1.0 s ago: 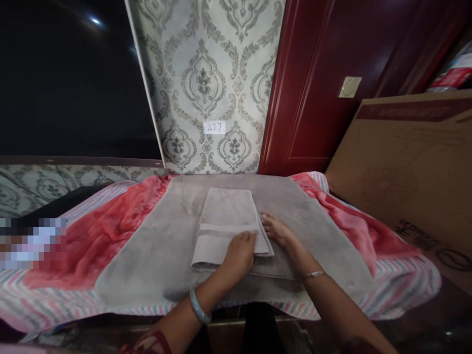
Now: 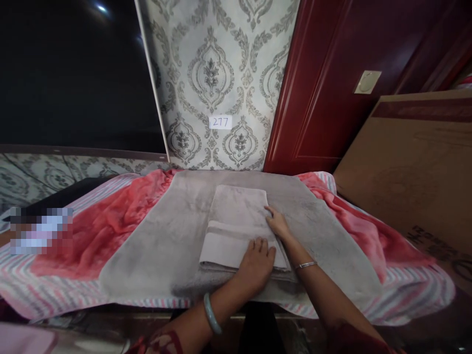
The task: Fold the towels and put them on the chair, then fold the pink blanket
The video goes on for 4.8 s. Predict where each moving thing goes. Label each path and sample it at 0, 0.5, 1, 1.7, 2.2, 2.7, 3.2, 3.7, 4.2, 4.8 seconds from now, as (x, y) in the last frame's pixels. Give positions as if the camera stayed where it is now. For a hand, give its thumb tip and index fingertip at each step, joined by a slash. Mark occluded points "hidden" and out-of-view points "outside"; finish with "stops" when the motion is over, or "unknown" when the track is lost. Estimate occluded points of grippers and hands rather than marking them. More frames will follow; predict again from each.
light grey towel: (240, 226) (245, 225) (245, 227) (242, 226) (245, 227) (242, 224) (240, 227) (240, 224) (226, 215) (216, 235)
left hand: (268, 259)/(274, 250) (237, 234)/(237, 217) (235, 240)/(238, 224) (235, 241)/(238, 224) (235, 240)/(237, 224) (227, 230)/(226, 217) (217, 232)/(217, 228) (221, 222)/(220, 217) (202, 207)/(203, 201) (201, 210)/(198, 201)
right hand: (268, 218)/(262, 206) (265, 213)/(263, 202) (262, 199)/(261, 191) (240, 210)/(239, 200) (250, 209)/(253, 201) (243, 226)/(245, 212) (249, 248)/(248, 232) (258, 270)/(250, 239) (258, 253)/(241, 229) (219, 234)/(215, 219)

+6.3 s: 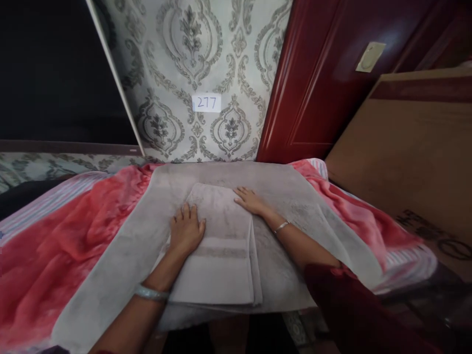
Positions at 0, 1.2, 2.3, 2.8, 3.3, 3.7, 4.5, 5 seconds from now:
light grey towel: (220, 239) (229, 237) (235, 246) (217, 251) (222, 247) (223, 242) (225, 243) (219, 243)
left hand: (201, 221)/(193, 207) (204, 216)/(195, 204) (263, 327)/(266, 278) (168, 268)/(181, 245) (176, 255)/(174, 252) (183, 256)/(178, 249) (185, 255)/(183, 235) (234, 279)/(232, 249)
right hand: (232, 201)/(231, 191) (317, 218)/(317, 219) (279, 180)/(270, 168) (189, 230)/(197, 210) (263, 228)/(261, 216) (261, 238)/(259, 223) (257, 240)/(255, 223) (240, 238)/(230, 226)

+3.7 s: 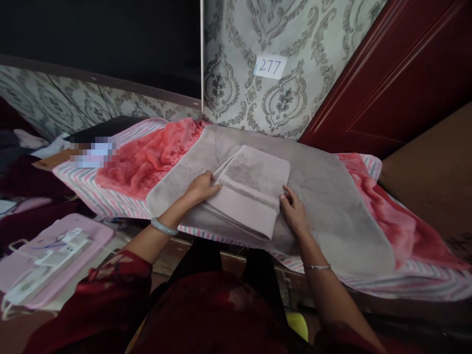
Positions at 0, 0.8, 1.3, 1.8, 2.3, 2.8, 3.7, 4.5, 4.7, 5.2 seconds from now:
left hand: (218, 186)/(215, 182) (222, 184)/(222, 172) (252, 212)/(255, 195) (254, 219)/(264, 202) (254, 222)/(264, 202) (242, 210)/(249, 191) (241, 209)/(249, 190) (243, 206)/(246, 190) (243, 205)/(247, 189) (217, 211)/(223, 192)
right hand: (281, 195)/(283, 187) (278, 194)/(279, 184) (264, 189)/(257, 180) (262, 169)/(261, 159) (262, 154)/(262, 151) (246, 147)/(247, 150) (234, 160)/(233, 151) (243, 164)/(242, 154) (247, 184)/(245, 172) (253, 188)/(249, 179)

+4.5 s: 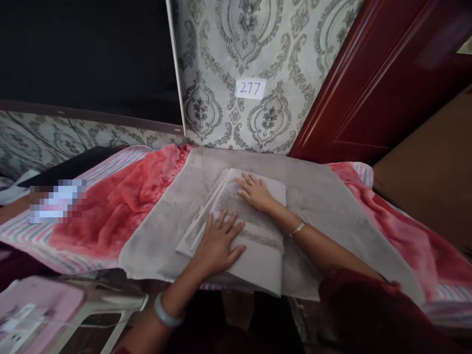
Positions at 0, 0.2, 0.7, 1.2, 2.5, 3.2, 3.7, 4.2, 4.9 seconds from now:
light grey towel: (243, 224) (244, 225) (249, 230) (248, 231) (368, 194) (263, 247) (259, 225) (255, 223) (253, 232)
left hand: (243, 247)/(245, 224) (244, 245)/(246, 223) (213, 258)/(218, 231) (225, 273)/(237, 247) (296, 134)/(287, 128) (211, 166)/(201, 165) (208, 184)/(203, 192) (207, 200)/(202, 198) (209, 191)/(210, 182)
right hand: (237, 191)/(234, 179) (245, 215)/(240, 200) (252, 220)/(246, 208) (275, 288)/(268, 251) (271, 223)/(271, 206) (314, 221)/(303, 214) (299, 205)/(291, 206) (294, 217)/(296, 203) (278, 211)/(279, 192)

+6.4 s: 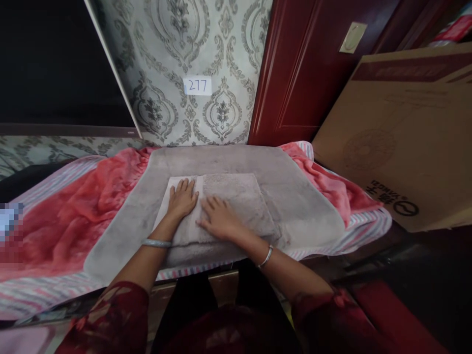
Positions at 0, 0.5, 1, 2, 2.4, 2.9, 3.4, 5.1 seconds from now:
left hand: (195, 193)/(193, 182) (196, 192)/(192, 182) (195, 194)/(193, 183) (194, 181)/(195, 177) (194, 181)/(195, 177) (193, 183)/(192, 177) (197, 216)/(200, 202) (173, 195)/(172, 193)
right hand: (200, 214)/(204, 195) (250, 217)/(253, 203) (217, 193)/(216, 180) (201, 191)/(202, 181) (223, 186)/(225, 179) (244, 193)/(247, 183) (212, 229)/(214, 210) (257, 198)/(259, 182)

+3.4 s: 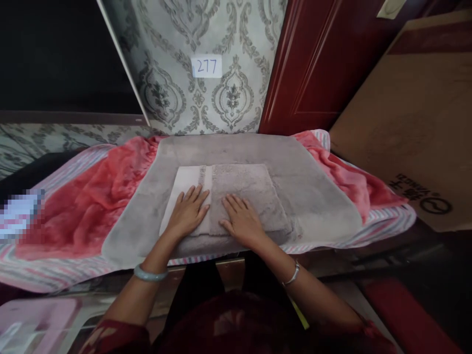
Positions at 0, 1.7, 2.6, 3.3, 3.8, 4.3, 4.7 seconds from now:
left hand: (206, 206)/(208, 192) (182, 184)/(181, 182) (209, 195)/(204, 179) (211, 199)/(205, 184) (203, 199)/(198, 187) stops
right hand: (221, 218)/(223, 200) (269, 189)/(270, 172) (224, 194)/(221, 179) (249, 193)/(251, 180) (207, 184)/(203, 173) (240, 167)/(242, 161) (215, 216)/(217, 198)

